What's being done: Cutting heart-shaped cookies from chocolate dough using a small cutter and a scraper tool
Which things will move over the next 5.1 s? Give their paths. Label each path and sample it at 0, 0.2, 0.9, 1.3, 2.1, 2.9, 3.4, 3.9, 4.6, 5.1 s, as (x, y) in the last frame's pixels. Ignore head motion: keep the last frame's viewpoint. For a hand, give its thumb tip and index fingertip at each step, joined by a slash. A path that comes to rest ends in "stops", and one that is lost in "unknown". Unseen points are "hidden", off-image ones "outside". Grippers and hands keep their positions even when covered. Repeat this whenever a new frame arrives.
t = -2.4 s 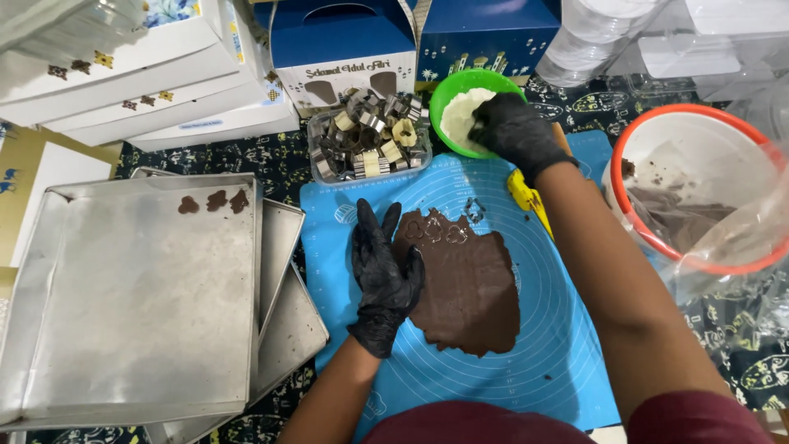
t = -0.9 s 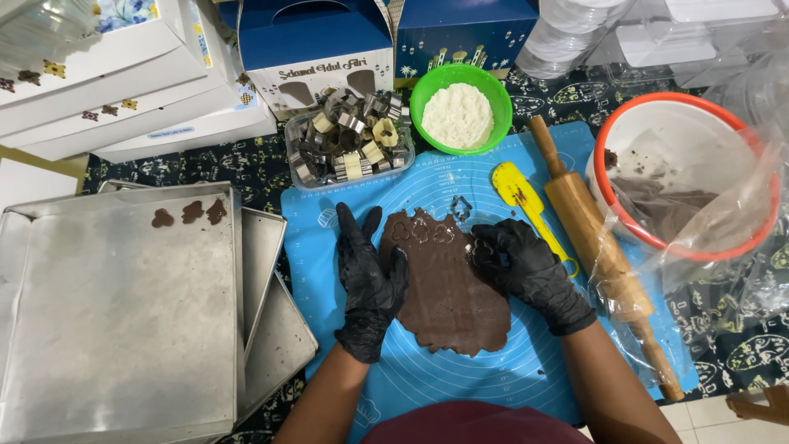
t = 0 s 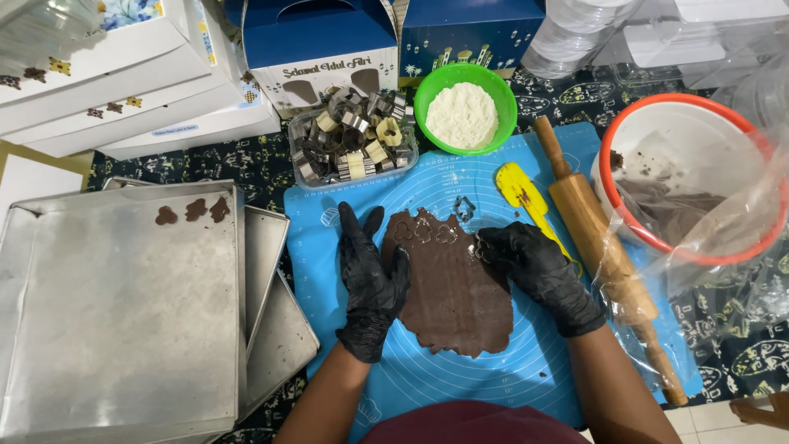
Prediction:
small metal heart-like cookie cutter: (477, 249) (477, 249) (478, 247) (482, 247) (490, 242) (484, 129) (495, 180) (493, 182) stops
small metal tree-shaped cookie cutter: (464, 208) (464, 208) (464, 208) (464, 208) (464, 208) (464, 208) (464, 208) (464, 208) (468, 253) (468, 253)
right hand: (491, 255)/(491, 238) (490, 255)/(491, 238) (487, 257)/(491, 236) (499, 263)/(506, 240) (497, 255)/(506, 233) (486, 127)/(493, 119) (498, 182)/(503, 175) (463, 219)/(463, 177) (464, 268)/(468, 226) (469, 280)/(467, 221)

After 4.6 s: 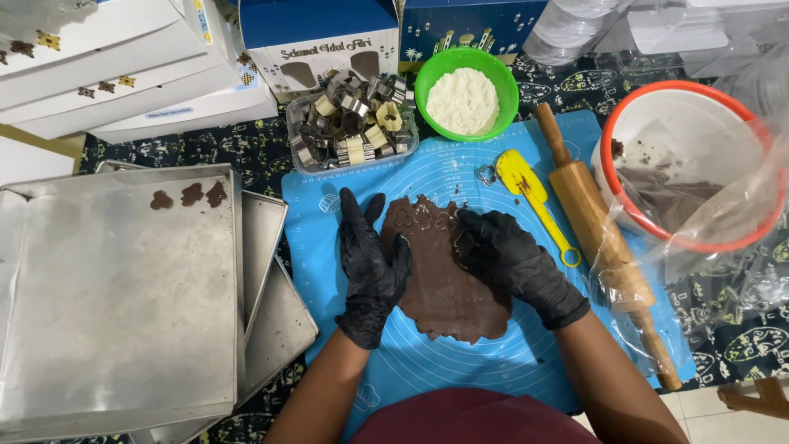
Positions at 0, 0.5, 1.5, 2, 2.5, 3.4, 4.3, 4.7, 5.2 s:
small metal tree-shaped cookie cutter: (464, 243) (464, 242) (463, 241) (463, 241) (463, 242) (463, 241) (478, 231) (439, 244) (429, 242)
right hand: (459, 257)/(464, 216) (465, 269)/(463, 210) (461, 256)/(461, 217) (462, 254)/(461, 220) (461, 252)/(460, 219) (455, 254)/(472, 214) (475, 238)/(490, 197) (439, 274)/(439, 224) (428, 253)/(427, 219)

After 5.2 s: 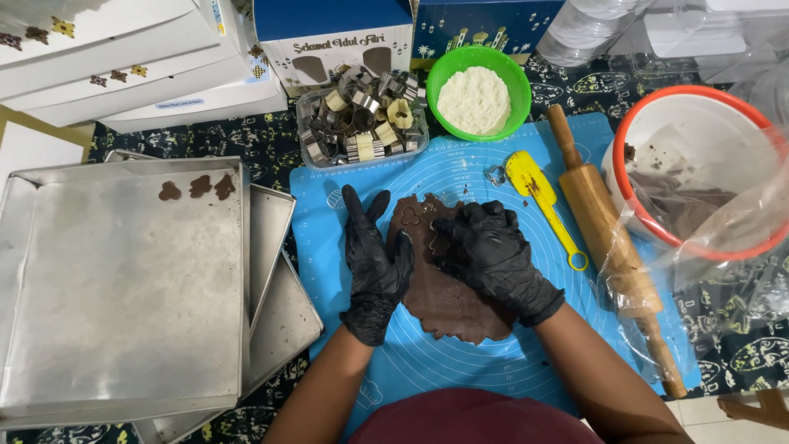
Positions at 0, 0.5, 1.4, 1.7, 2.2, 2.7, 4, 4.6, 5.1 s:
small metal tree-shaped cookie cutter: (438, 243) (445, 246) (443, 246) (442, 245) (443, 246) (443, 244) (478, 192) stops
left hand: (402, 231)/(347, 192) (415, 226)/(351, 188) (419, 219)/(352, 191) (423, 226)/(358, 193) (402, 232)/(349, 194) (402, 231)/(350, 192) (419, 225)/(358, 189) (423, 231)/(394, 215) (417, 236)/(384, 214)
right hand: (437, 254)/(436, 220) (444, 254)/(445, 220) (441, 254)/(446, 221) (440, 251)/(444, 220) (438, 246)/(443, 218) (438, 240)/(443, 215) (486, 206)/(493, 170) (509, 181)/(503, 151) (506, 209)/(515, 182)

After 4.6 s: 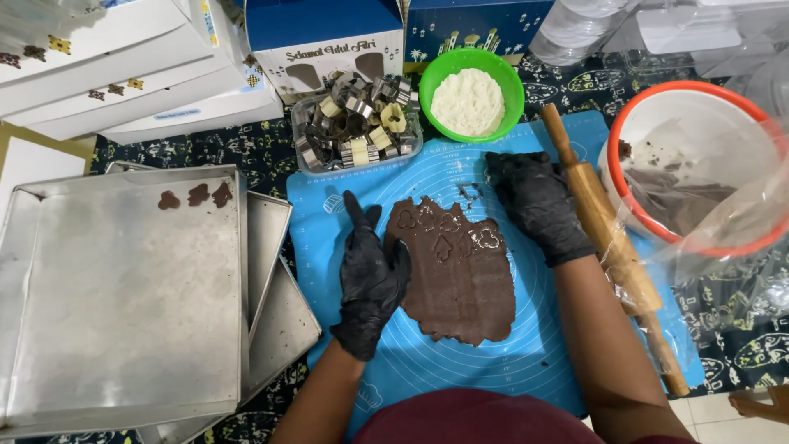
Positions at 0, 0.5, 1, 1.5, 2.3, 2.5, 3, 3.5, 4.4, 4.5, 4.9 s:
small metal heart-like cookie cutter: hidden hidden (442, 247) (419, 244) stops
small metal tree-shaped cookie cutter: (469, 192) (469, 192) (469, 192) (469, 192) (469, 192) (469, 192) (469, 192) (469, 192) (467, 217) (452, 241) (449, 259)
left hand: (418, 232)/(389, 217) (413, 237)/(379, 216) (407, 240)/(359, 204) (422, 244)/(393, 217) (433, 251)/(408, 216) (428, 269)/(439, 225) (436, 277)/(442, 230) (446, 289)/(447, 238) (441, 266)/(425, 231) (440, 270)/(431, 240) (443, 269)/(443, 250)
right hand: (504, 180)/(498, 151) (502, 208)/(511, 181) (434, 258)/(437, 239) (423, 250)/(429, 232) (509, 196)/(530, 177) (512, 195)/(529, 179) (502, 195)/(530, 174) (498, 194)/(494, 166) (461, 259)/(463, 219) (455, 287)/(456, 243) (468, 306)/(465, 266)

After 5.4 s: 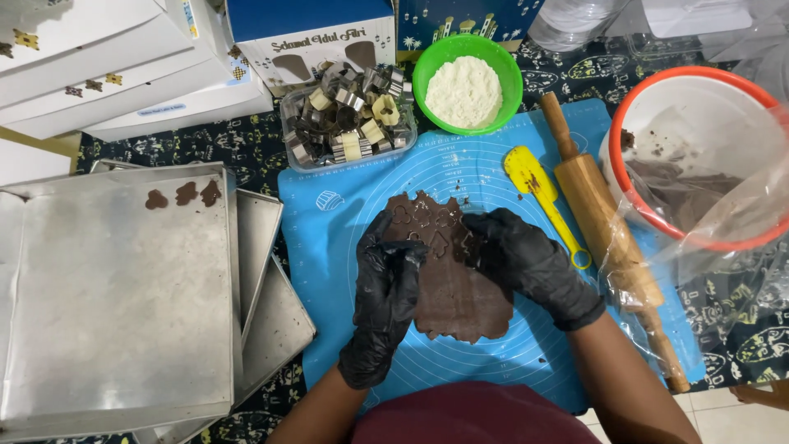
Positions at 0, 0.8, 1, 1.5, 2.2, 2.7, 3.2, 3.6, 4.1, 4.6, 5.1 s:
small metal tree-shaped cookie cutter: (470, 245) (464, 244) (477, 235) stops
left hand: (414, 256)/(386, 216) (428, 248)/(413, 227) (417, 238)/(422, 248) (394, 240)/(402, 233) (390, 247)/(352, 212) (390, 246)/(350, 211) (396, 240)/(400, 238) (391, 246)/(353, 212) (415, 255)/(369, 202) (415, 256)/(383, 196) (416, 245)/(384, 190)
right hand: (470, 260)/(470, 222) (463, 239)/(467, 209) (469, 256)/(466, 204) (456, 242)/(467, 197) (460, 250)/(456, 217) (462, 251)/(461, 221) (461, 251)/(463, 220) (462, 249)/(460, 221) (468, 235)/(479, 194) (461, 240)/(471, 194) (466, 250)/(475, 198)

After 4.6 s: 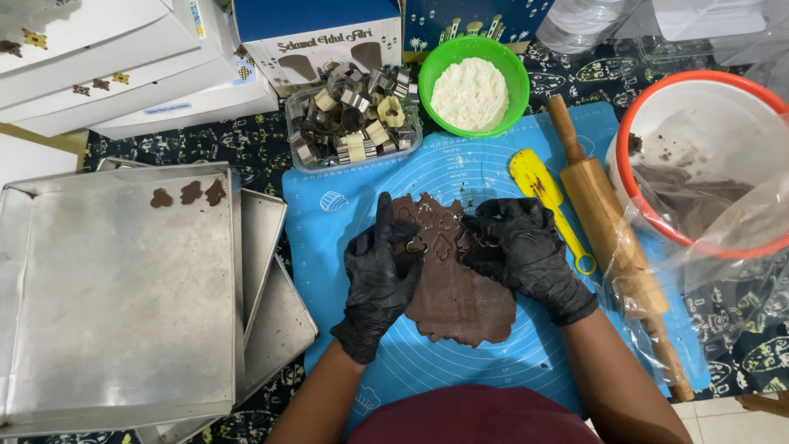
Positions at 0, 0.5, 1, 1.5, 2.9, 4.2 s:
small metal heart-like cookie cutter: (415, 243) (414, 244) (417, 246) (416, 243) (463, 165) (463, 165)
small metal tree-shaped cookie cutter: (485, 238) (484, 237) (499, 216) (494, 216) (493, 168) (493, 168)
left hand: (418, 258)/(388, 198) (420, 247)/(389, 192) (424, 251)/(393, 199) (412, 249)/(392, 212) (449, 175)/(444, 144) (370, 212)/(357, 184)
right hand: (465, 243)/(476, 197) (469, 253)/(480, 201) (493, 238)/(518, 175) (491, 231)/(519, 168) (500, 181)/(515, 153) (489, 232)/(493, 198)

